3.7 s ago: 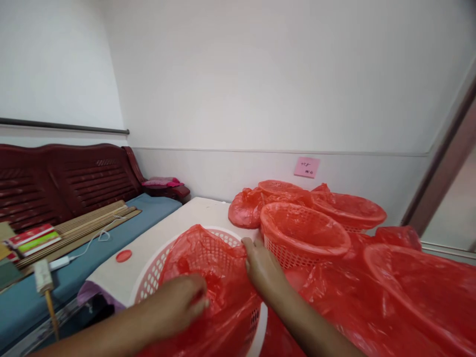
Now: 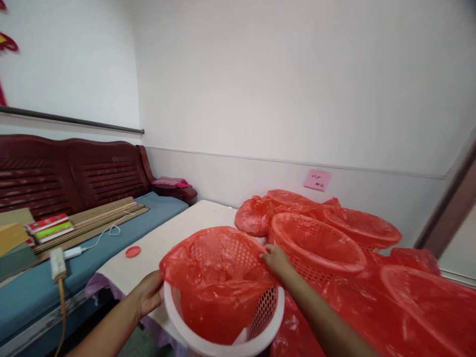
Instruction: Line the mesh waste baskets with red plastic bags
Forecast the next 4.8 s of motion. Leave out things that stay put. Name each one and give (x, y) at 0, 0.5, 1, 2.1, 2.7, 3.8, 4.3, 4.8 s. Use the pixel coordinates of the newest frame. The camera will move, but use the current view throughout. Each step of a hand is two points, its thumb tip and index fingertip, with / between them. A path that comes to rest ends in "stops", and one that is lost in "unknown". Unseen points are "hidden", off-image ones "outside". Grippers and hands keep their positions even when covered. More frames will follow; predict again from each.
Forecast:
white mesh waste basket: (223, 302) (227, 285) stops
red plastic bag: (219, 276) (228, 258) (228, 258) (229, 258) stops
left hand: (180, 270)/(180, 265) (180, 255)/(191, 237) (180, 270)/(184, 258) (211, 309)/(221, 304) (208, 309)/(219, 310) (191, 258)/(184, 258) unknown
right hand: (264, 256)/(262, 257) (264, 248)/(263, 249) (274, 251)/(271, 253) (279, 301)/(269, 301) (264, 311)/(252, 293) (261, 310)/(248, 290) stops

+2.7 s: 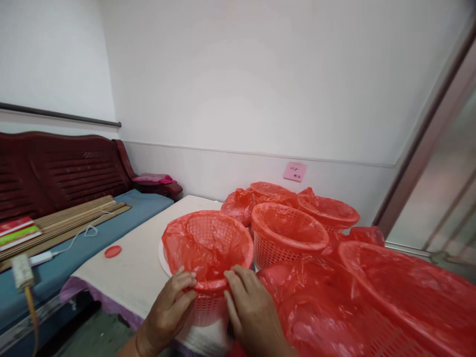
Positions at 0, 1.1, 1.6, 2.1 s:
left hand: (186, 295)/(196, 294) (170, 250)/(161, 251) unknown

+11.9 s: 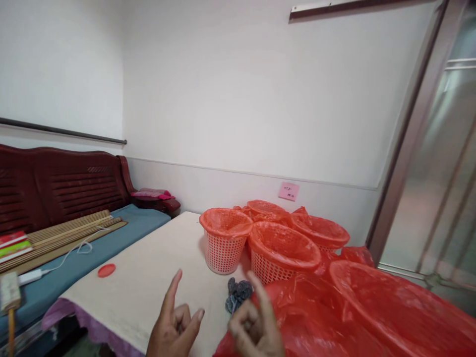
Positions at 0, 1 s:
left hand: (196, 303)/(176, 277) (258, 285)/(237, 242)

